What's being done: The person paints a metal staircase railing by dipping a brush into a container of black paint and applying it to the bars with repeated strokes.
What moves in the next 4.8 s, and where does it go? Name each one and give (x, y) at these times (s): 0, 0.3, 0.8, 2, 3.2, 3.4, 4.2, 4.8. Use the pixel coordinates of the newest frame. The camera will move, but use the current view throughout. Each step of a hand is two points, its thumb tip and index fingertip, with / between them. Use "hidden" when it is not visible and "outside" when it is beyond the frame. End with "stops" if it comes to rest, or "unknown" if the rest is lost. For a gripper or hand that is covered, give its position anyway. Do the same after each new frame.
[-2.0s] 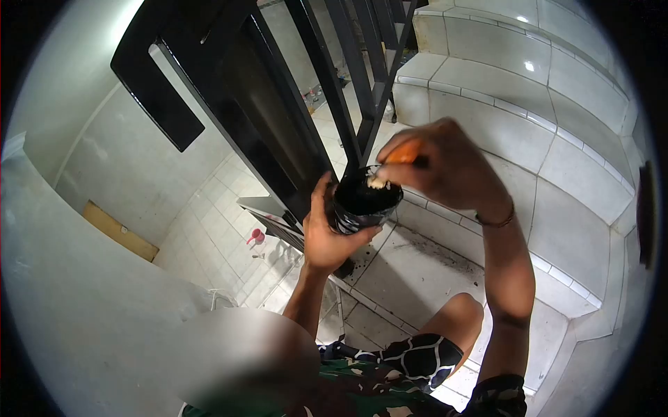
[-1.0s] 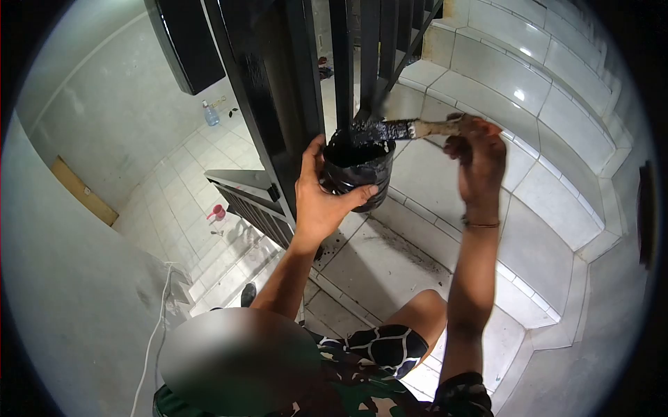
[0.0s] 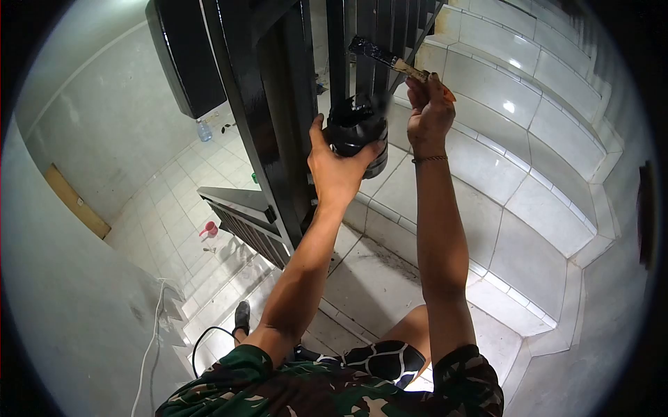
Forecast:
black paint container: (357, 134) (357, 150) (348, 188) (311, 223) (171, 225) stops
paintbrush with orange handle: (403, 68) (400, 79) (390, 133) (379, 130) (343, 109) (346, 62) (336, 152) (341, 146)
left hand: (378, 144)/(319, 117) (376, 161)/(326, 136) (364, 207)/(321, 167) (330, 250)/(278, 198) (181, 233)/(144, 223) (180, 233)/(144, 223) stops
right hand: (434, 76)/(426, 75) (428, 87)/(423, 86) (406, 134)/(401, 132) (401, 134)/(396, 136) (344, 111)/(345, 107) (348, 66)/(350, 59) (337, 160)/(338, 152) (341, 151)/(343, 144)

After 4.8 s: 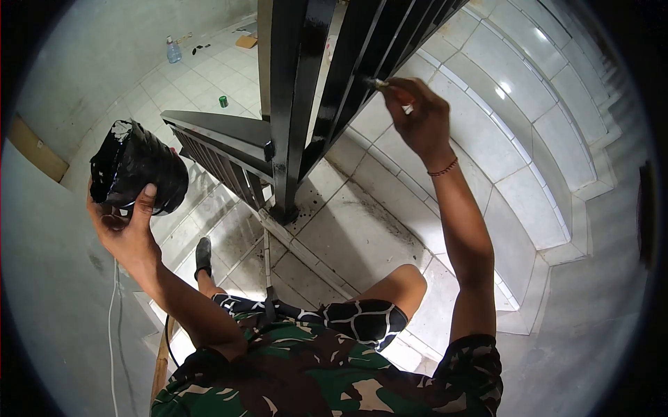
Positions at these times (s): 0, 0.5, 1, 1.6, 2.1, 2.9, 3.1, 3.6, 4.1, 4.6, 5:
paintbrush with orange handle: (384, 87) (397, 71) (476, 40) (452, 51) outside outside hidden outside outside outside outside
left hand: (144, 182)/(106, 172) (153, 182)/(106, 168) (157, 184)/(106, 168) (143, 186)/(91, 174) (147, 180)/(95, 167) (141, 186)/(89, 174) (142, 187)/(90, 175) (146, 187)/(94, 172) (146, 186)/(95, 172) (141, 187)/(95, 174) (140, 187)/(97, 177)
right hand: (382, 92)/(388, 85) (398, 78)/(404, 66) (470, 53)/(478, 44) (460, 62)/(457, 47) (523, 1)/outside (531, 5)/outside unknown

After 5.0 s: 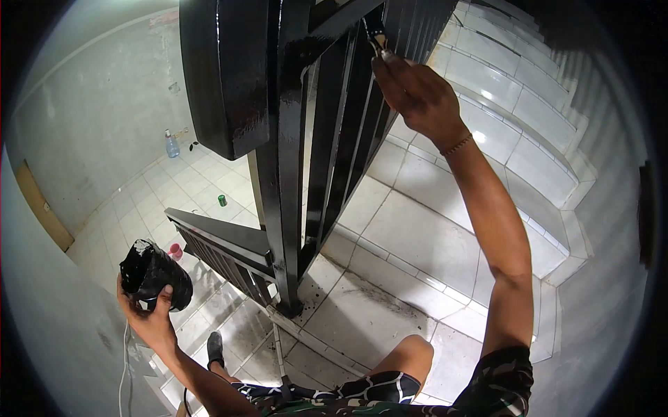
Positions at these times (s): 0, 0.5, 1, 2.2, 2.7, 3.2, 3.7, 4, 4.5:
black paint container: (156, 276) (154, 276) (156, 276) (155, 275) (154, 277) (151, 277) (144, 280) (139, 285) (136, 285)
paintbrush with orange handle: (382, 50) (376, 51) (350, 165) (432, 32) (435, 22) (446, 14) (401, 97) (417, 29) (390, 93)
left hand: (165, 286)/(125, 271) (164, 285)/(125, 271) (165, 285)/(126, 271) (165, 284)/(125, 270) (163, 285)/(124, 270) (162, 286)/(120, 272) (154, 288)/(113, 275) (148, 294)/(108, 282) (144, 293)/(106, 282)
right hand: (386, 85)/(378, 69) (386, 84)/(371, 67) (358, 185)/(358, 174) (441, 42)/(439, 30) (443, 44)/(447, 30) (457, 23)/(459, 16) (447, 117)/(438, 96) (455, 29)/(439, 26) (416, 124)/(415, 111)

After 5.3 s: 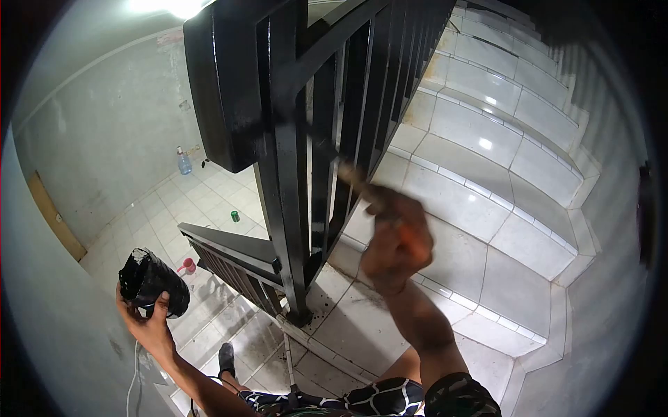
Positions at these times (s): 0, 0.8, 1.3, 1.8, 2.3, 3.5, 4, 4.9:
paintbrush with orange handle: (360, 183) (330, 124) (394, 115) (352, 218) (394, 137) (346, 196) (372, 179) (376, 192)
right hand: (359, 205)/(368, 187) (338, 173)/(351, 152) (396, 151)/(399, 132) (360, 244)/(359, 230) (401, 163)/(399, 148) (351, 226)/(344, 214) (378, 211)/(374, 206) (382, 188)/(378, 188)

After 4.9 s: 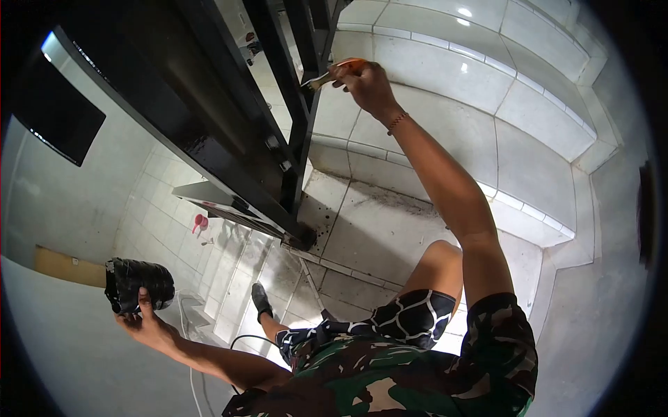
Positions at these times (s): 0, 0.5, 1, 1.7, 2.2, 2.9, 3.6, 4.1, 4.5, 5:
paintbrush with orange handle: (329, 76) (365, 85) (339, 98) (333, 4) (344, 94) (356, 89) outside outside (314, 43) outside
left hand: (138, 290)/(127, 295) (138, 292)/(127, 298) (140, 293)/(125, 297) (137, 298)/(119, 301) (141, 292)/(123, 294) (145, 290)/(129, 292) (147, 290)/(131, 294) (151, 288)/(133, 293) stops
right hand: (334, 70)/(332, 71) (379, 75)/(374, 87) (359, 86)/(355, 100) (369, 8)/(364, 9) (361, 92)/(354, 98) (368, 96)/(369, 93) outside outside (328, 58)/(326, 59) outside

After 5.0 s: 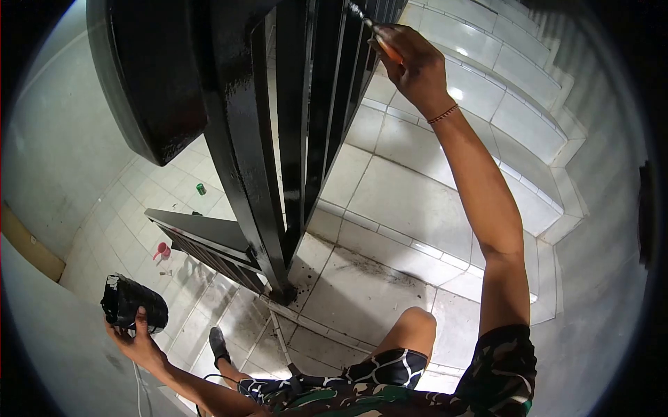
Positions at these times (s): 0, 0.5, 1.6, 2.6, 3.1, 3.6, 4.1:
paintbrush with orange handle: (374, 30) (345, 116) hidden (371, 38) (367, 12) outside outside
right hand: (374, 53)/(374, 42) (355, 124)/(353, 116) (373, 20)/(377, 15) (376, 51)/(375, 37) (381, 33)/(373, 23) outside (385, 4)/outside

